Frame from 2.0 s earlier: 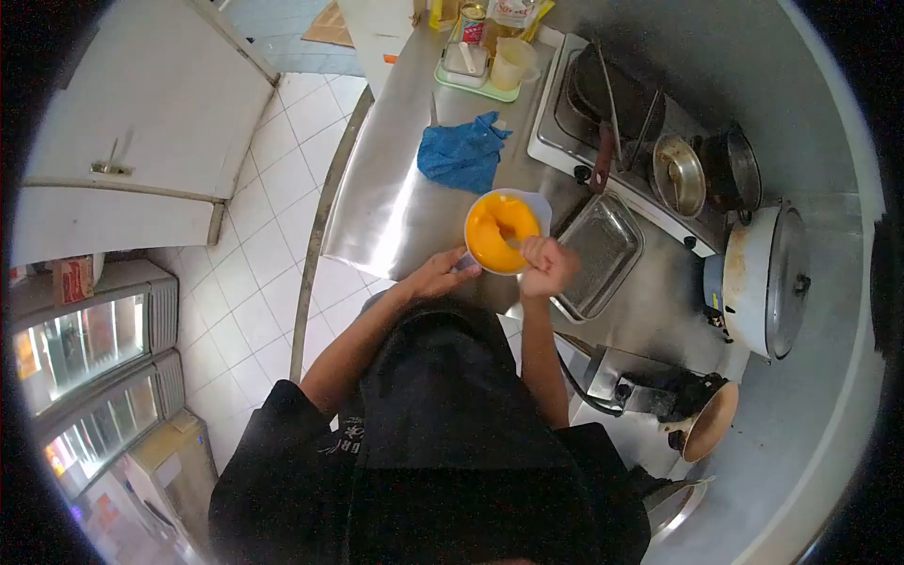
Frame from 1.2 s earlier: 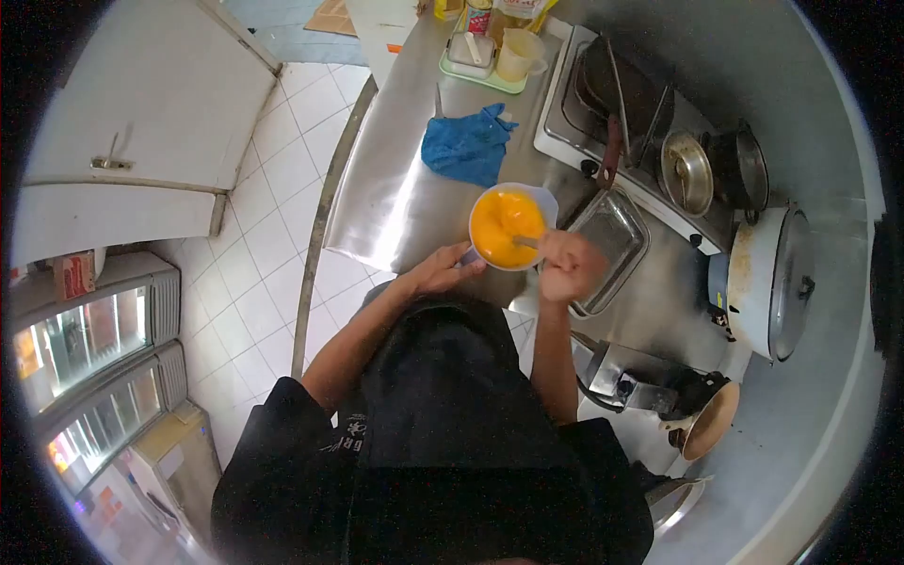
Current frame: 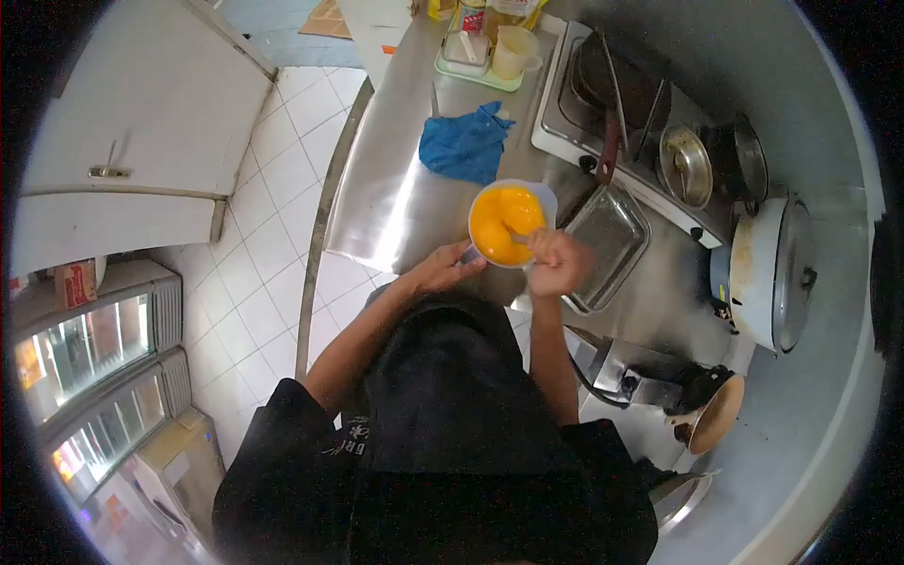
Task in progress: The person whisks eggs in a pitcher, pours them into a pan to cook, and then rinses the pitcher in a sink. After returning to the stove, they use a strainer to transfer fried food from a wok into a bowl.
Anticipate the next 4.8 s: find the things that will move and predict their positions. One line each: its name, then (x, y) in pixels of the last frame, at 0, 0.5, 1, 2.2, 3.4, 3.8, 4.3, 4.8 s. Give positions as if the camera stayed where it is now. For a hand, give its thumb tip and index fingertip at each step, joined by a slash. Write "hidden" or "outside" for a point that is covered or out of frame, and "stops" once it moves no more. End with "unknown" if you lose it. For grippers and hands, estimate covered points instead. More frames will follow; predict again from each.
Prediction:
right hand: (559, 235)/(551, 258) (548, 239)/(542, 260) (551, 238)/(549, 257) (555, 238)/(548, 255) (576, 234)/(565, 256) (564, 228)/(553, 246) (545, 230)/(538, 241) (578, 241)/(574, 256)

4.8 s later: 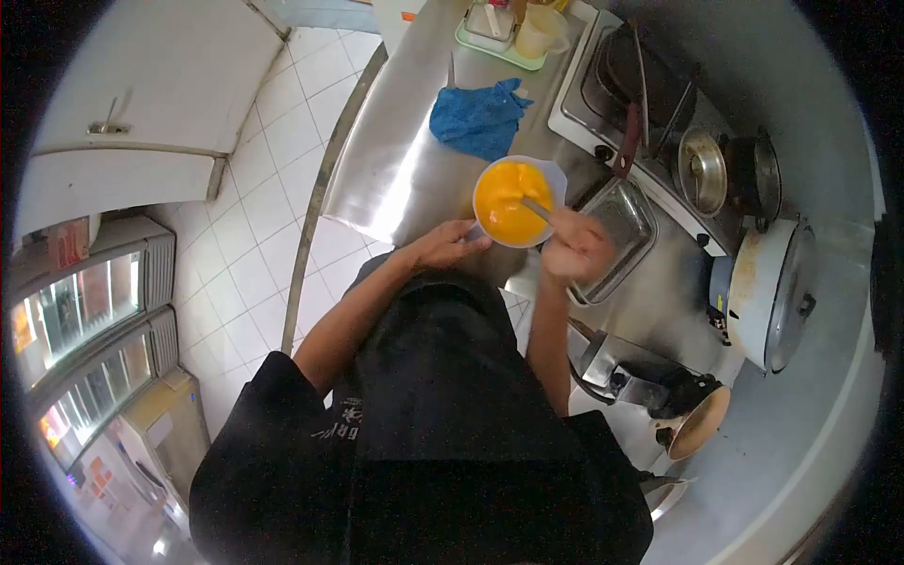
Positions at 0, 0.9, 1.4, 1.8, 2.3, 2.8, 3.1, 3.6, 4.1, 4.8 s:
clear plastic pitcher: (517, 201) (517, 197) (515, 196) (517, 197) (516, 195) (515, 195) (508, 195) (490, 195) (497, 198) (497, 198)
metal fork: (538, 210) (534, 211) (525, 208) (553, 214) (547, 214) (544, 217) (525, 223) (495, 251) (495, 251) hidden
left hand: (489, 240)/(491, 229) (489, 238)/(490, 231) (490, 237)/(491, 224) (492, 235)/(492, 225) (490, 240)/(491, 228) (491, 242)/(494, 232) (479, 234)/(483, 220) (441, 196)/(453, 189) (430, 213)/(436, 208) (400, 335)/(402, 325)
right hand: (590, 235)/(583, 250) (576, 211)/(568, 230) (576, 209)/(566, 224) (596, 213)/(585, 228) (602, 213)/(589, 233) (597, 223)/(584, 240) (563, 231)/(546, 246) (543, 312)/(536, 303) (450, 403)/(445, 406) outside/(448, 564)

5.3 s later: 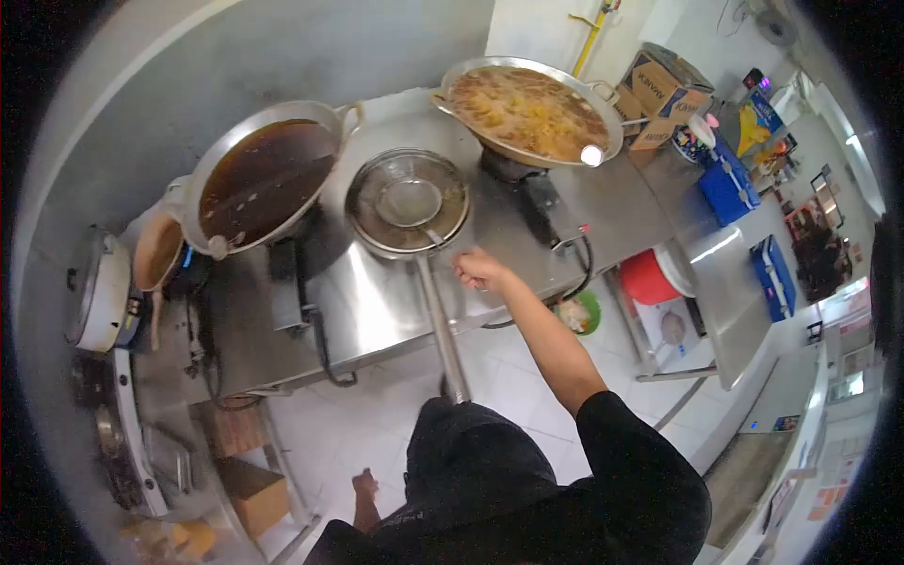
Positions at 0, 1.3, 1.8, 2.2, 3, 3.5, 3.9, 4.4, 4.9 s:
small wire skimmer: (411, 201) (565, 122) (564, 124) (549, 122) (583, 108) (575, 97) (590, 101) (604, 119) (573, 129)
left hand: (373, 473)/(369, 469) (511, 410)/(510, 413) (500, 400)/(502, 403) (501, 414)/(500, 416) (503, 409)/(503, 412) (486, 401)/(487, 404) (494, 409)/(493, 409) (464, 391)/(466, 392) (509, 432)/(509, 430)
right hand: (454, 259)/(457, 266) (615, 103)/(617, 106) (603, 112)/(601, 114) (593, 112)/(590, 115) (620, 106)/(621, 109) (628, 104)/(626, 101) (657, 120)/(655, 119) (651, 101)/(650, 101) (608, 118)/(607, 123)

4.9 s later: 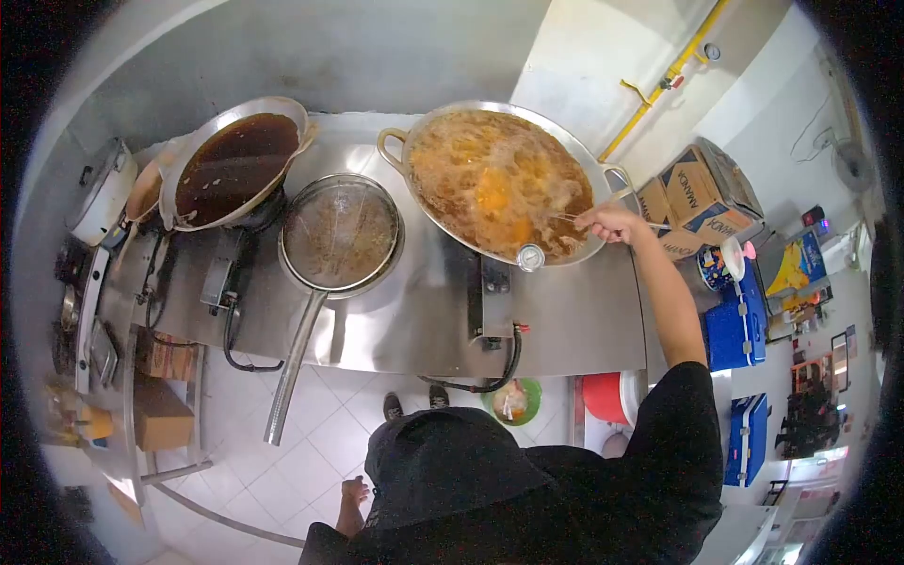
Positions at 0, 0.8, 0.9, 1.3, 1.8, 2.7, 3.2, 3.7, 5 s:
small wire skimmer: (544, 215) (520, 193) (525, 192) (538, 198) (544, 189) (571, 190) (365, 168) (327, 235) (327, 235)
left hand: (368, 482)/(371, 480) (359, 470)/(360, 471) (360, 470)/(362, 471) (353, 458)/(356, 460) (342, 450)/(346, 452) (318, 450)/(319, 453) (331, 532)/(338, 534) (322, 547)/(329, 547) (93, 454)/(97, 457)
right hand: (583, 216)/(583, 221) (559, 201)/(558, 204) (568, 203)/(567, 206) (607, 214)/(610, 219) (607, 223)/(610, 220) (626, 262)/(631, 258) (418, 295)/(427, 279) (341, 319)/(350, 327) (69, 427)/(72, 428)

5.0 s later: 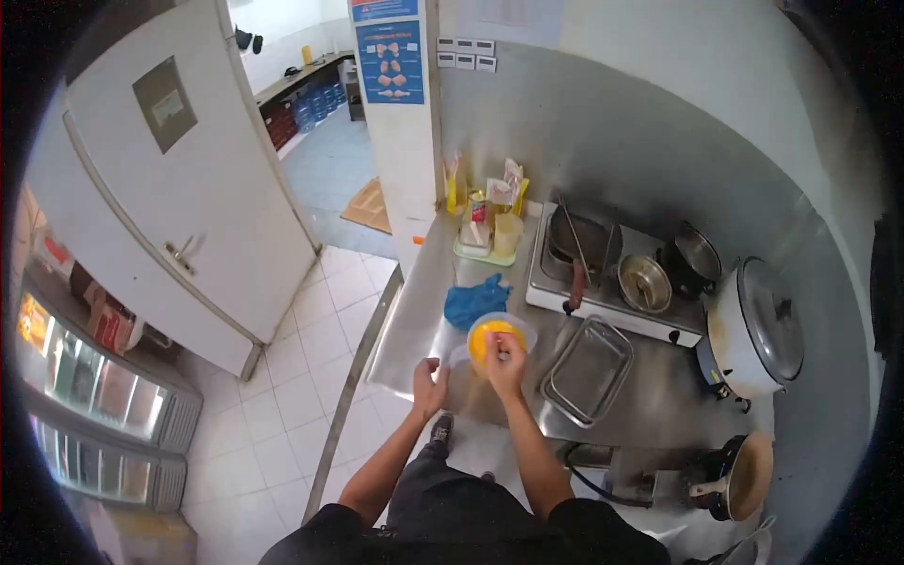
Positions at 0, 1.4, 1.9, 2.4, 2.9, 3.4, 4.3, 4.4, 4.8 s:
clear plastic pitcher: (497, 340) (503, 348) (502, 349) (498, 343) (637, 393) (750, 434) (765, 426) (768, 426) (775, 427)
metal fork: (493, 339) (497, 318) (501, 317) (514, 311) (707, 413) (802, 465) (798, 472) (796, 479) (789, 484)
left hand: (447, 362)/(442, 360) (465, 339)/(469, 353) (464, 338)/(464, 354) (458, 324)/(455, 338) (625, 359)/(622, 369) (775, 400)/(768, 406) (795, 434)/(790, 423) (796, 439)/(792, 428) (799, 451)/(795, 442)
right hand: (496, 336)/(495, 341) (524, 337)/(518, 346) (530, 327)/(522, 347) (542, 330)/(527, 349) (735, 421)/(711, 434) (823, 454)/(811, 460) (826, 482)/(821, 480) (823, 494)/(819, 491) (798, 528)/(797, 516)

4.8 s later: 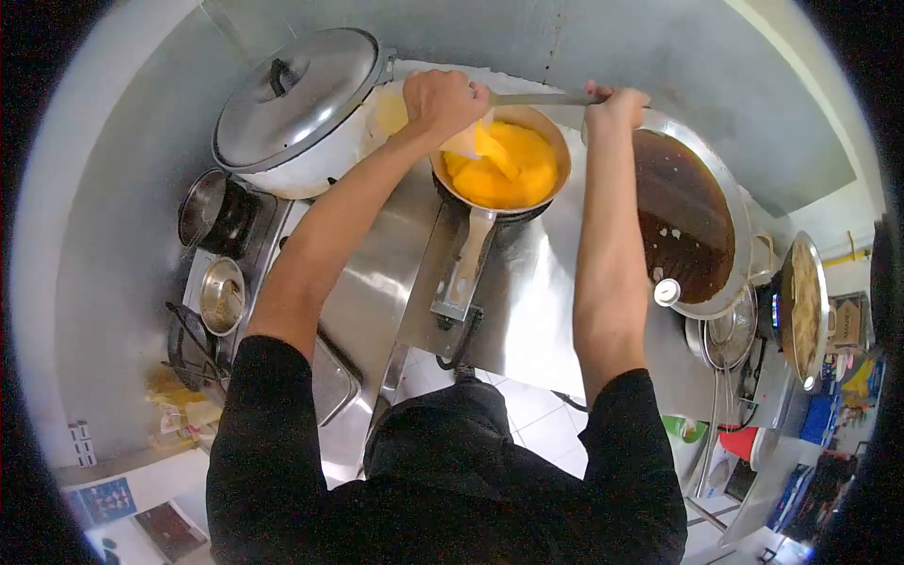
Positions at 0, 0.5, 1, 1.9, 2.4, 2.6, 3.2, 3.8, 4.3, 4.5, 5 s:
clear plastic pitcher: (421, 119) (427, 100) (432, 64) (446, 92) (456, 90) (460, 85) (451, 75) (350, 54) (275, 434) (283, 490) (303, 537)
metal fork: (537, 99) (537, 106) (573, 141) (484, 215) (483, 202) (484, 200) (485, 199) (479, 211) stops
left hand: (475, 83)/(455, 88) (487, 71)/(471, 75) (496, 66)/(476, 66) (498, 80)/(478, 82) (510, 83)/(492, 83) (516, 89)/(498, 88) (397, 49)/(399, 61) (285, 66)/(298, 63) (247, 465)/(237, 447) (260, 514)/(264, 506) outside/(300, 559)
right hand: (643, 91)/(618, 84) (658, 93)/(614, 98) (691, 123)/(646, 122) (460, 273)/(459, 254) (465, 269)/(462, 249) (464, 267)/(460, 249) (464, 261)/(462, 253) (432, 294)/(442, 275) (440, 368)/(442, 363) (443, 349)/(439, 353) (444, 317)/(432, 324)

